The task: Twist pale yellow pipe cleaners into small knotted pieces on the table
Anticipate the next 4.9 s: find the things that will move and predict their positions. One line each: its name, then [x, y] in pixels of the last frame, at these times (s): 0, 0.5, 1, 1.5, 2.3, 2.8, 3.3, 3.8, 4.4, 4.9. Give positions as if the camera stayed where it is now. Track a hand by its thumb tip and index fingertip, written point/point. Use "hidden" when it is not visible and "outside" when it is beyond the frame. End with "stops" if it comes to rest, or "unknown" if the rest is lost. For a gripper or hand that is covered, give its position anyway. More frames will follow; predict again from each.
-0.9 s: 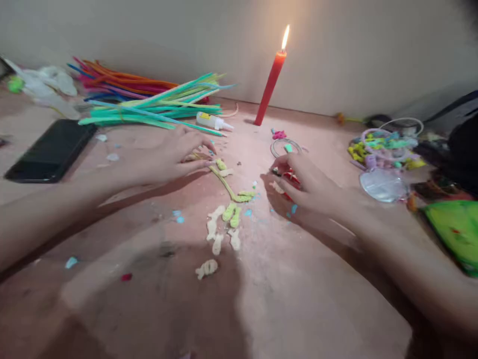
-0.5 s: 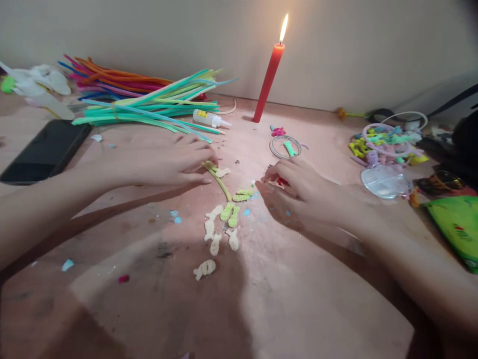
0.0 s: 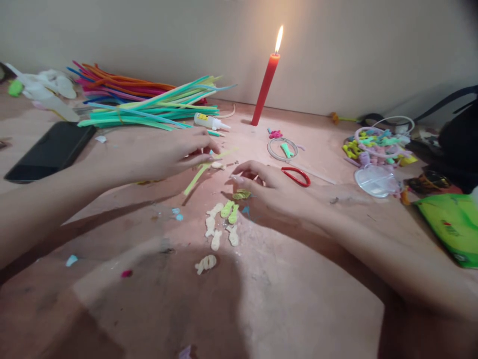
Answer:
pale yellow pipe cleaner: [203, 170] [239, 160] [240, 164] [241, 156] [231, 162] [220, 160] [222, 166] [222, 169] [220, 169] [223, 173]
left hand: [219, 162]/[217, 161] [218, 160]/[217, 160] [227, 189]/[236, 191] [233, 165]/[225, 167] [229, 163]/[222, 168] [226, 158]/[217, 161] [232, 158]/[219, 164] [235, 164]/[218, 166] [237, 165]/[218, 170] unknown
right hand: [231, 175]/[230, 179] [239, 129]/[239, 151] [236, 136]/[241, 160] [232, 142]/[232, 151] [227, 163]/[233, 161] [225, 162]/[227, 169] [226, 169]/[233, 180] [222, 169]/[230, 183] [219, 174]/[225, 192] [217, 176]/[228, 197]

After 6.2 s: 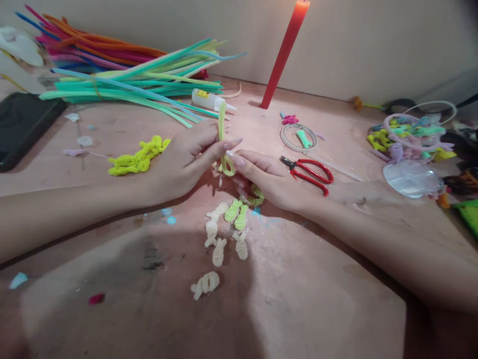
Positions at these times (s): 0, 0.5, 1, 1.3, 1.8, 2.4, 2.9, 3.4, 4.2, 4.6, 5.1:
pale yellow pipe cleaner: [226, 155] [233, 162] [238, 158] [238, 158] [239, 158] [232, 166] [232, 171] [235, 160] [241, 170] stops
left hand: [251, 144]/[222, 161] [244, 137]/[225, 165] [234, 151]/[230, 167] [234, 154]/[235, 163] [230, 158]/[237, 162] [245, 156]/[219, 175] [248, 165]/[219, 183] [251, 161]/[224, 179] [251, 181]/[233, 191] [255, 174]/[232, 195] [242, 177]/[234, 188]
right hand: [223, 153]/[232, 180] [220, 164]/[235, 184] [229, 155]/[235, 180] [230, 153]/[238, 176] [229, 154]/[234, 174] [222, 167]/[237, 189] [227, 173]/[236, 195] [229, 157]/[234, 182] [232, 147]/[240, 177] [228, 152]/[240, 176] [230, 155]/[240, 179]

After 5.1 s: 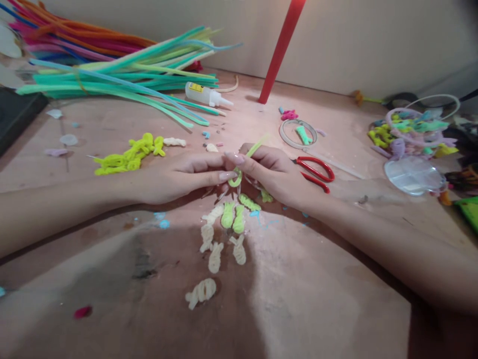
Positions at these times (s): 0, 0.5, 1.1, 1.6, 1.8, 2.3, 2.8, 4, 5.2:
pale yellow pipe cleaner: [238, 170] [237, 168] [240, 163] [236, 170] [234, 168] [236, 168] [229, 168] [237, 174] [231, 177]
left hand: [239, 177]/[231, 188] [228, 173]/[225, 187] [232, 178]/[224, 190] [216, 175]/[219, 189] [221, 174]/[232, 174] [222, 177]/[229, 184] [217, 179]/[222, 181] [222, 183]/[221, 183] [243, 170]/[213, 182]
right hand: [224, 154]/[236, 178] [222, 161]/[253, 179] [231, 154]/[252, 175] [232, 166]/[250, 183] [236, 163]/[249, 183] [234, 156]/[250, 178] [226, 147]/[249, 191] [221, 165]/[247, 192] [225, 168]/[240, 193]

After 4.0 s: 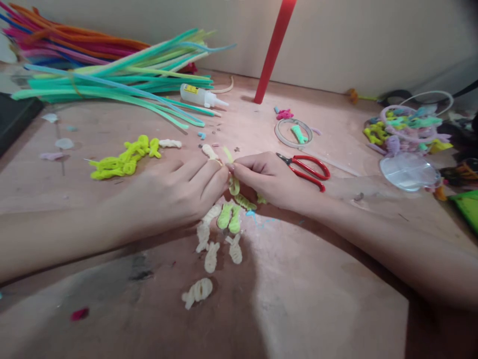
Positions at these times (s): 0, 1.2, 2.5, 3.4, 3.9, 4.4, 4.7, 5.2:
pale yellow pipe cleaner: [232, 175] [225, 177] [228, 170] [228, 161] [222, 157] [223, 154] [221, 160] [220, 170]
left hand: [218, 184]/[218, 184] [237, 169]/[209, 182] unknown
right hand: [216, 165]/[242, 191] [217, 168]/[235, 193] [203, 186]/[226, 198] [217, 154]/[231, 180] [216, 147]/[229, 183] [218, 151]/[237, 178] [218, 154]/[241, 183] [207, 189]/[224, 194]

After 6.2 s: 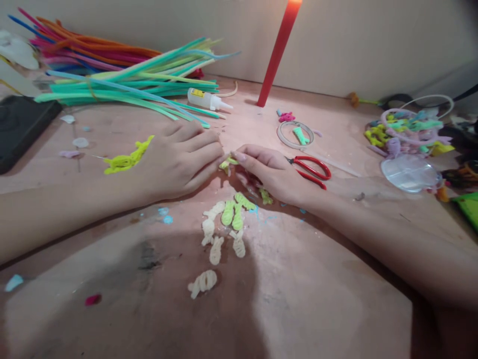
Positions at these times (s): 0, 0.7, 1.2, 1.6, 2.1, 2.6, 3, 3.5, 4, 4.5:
pale yellow pipe cleaner: [228, 163] [225, 177] [224, 181] [229, 182] [231, 169] [225, 178] [223, 167] [230, 162] [225, 162] [223, 155]
left hand: [221, 167]/[219, 163] [231, 171]/[213, 181] [235, 177]/[224, 189] [234, 188]/[209, 193] [225, 183]/[212, 181] [241, 171]/[227, 177] [239, 154]/[218, 163] [228, 153]/[223, 161] [220, 156]/[226, 151] [231, 171]/[222, 142]
right hand: [223, 148]/[234, 172] [226, 156]/[242, 179] [223, 162]/[244, 184] [224, 165]/[237, 184] [222, 178]/[243, 179] [224, 160]/[239, 177] [228, 150]/[244, 179] [224, 149]/[236, 179] [217, 167]/[225, 173] [219, 162]/[228, 168]

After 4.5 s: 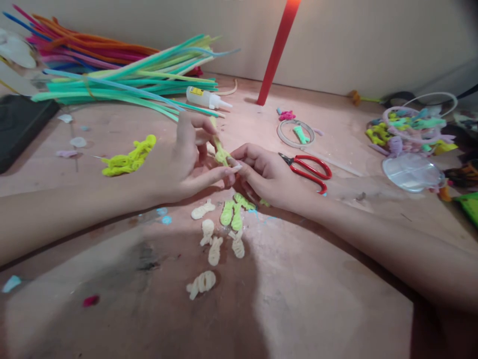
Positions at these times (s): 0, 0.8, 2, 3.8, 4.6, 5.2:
pale yellow pipe cleaner: [222, 155] [224, 159] [225, 161] [230, 167] [229, 162] [230, 179]
left hand: [230, 171]/[221, 141] [228, 150]/[224, 163] [229, 153]/[208, 168] [229, 164]/[211, 171] [227, 170]/[209, 180] [207, 184]/[203, 193]
right hand: [218, 162]/[227, 167] [229, 167]/[222, 174] [225, 168]/[223, 182] [216, 166]/[232, 186] [229, 172]/[243, 188] [224, 188]/[243, 197]

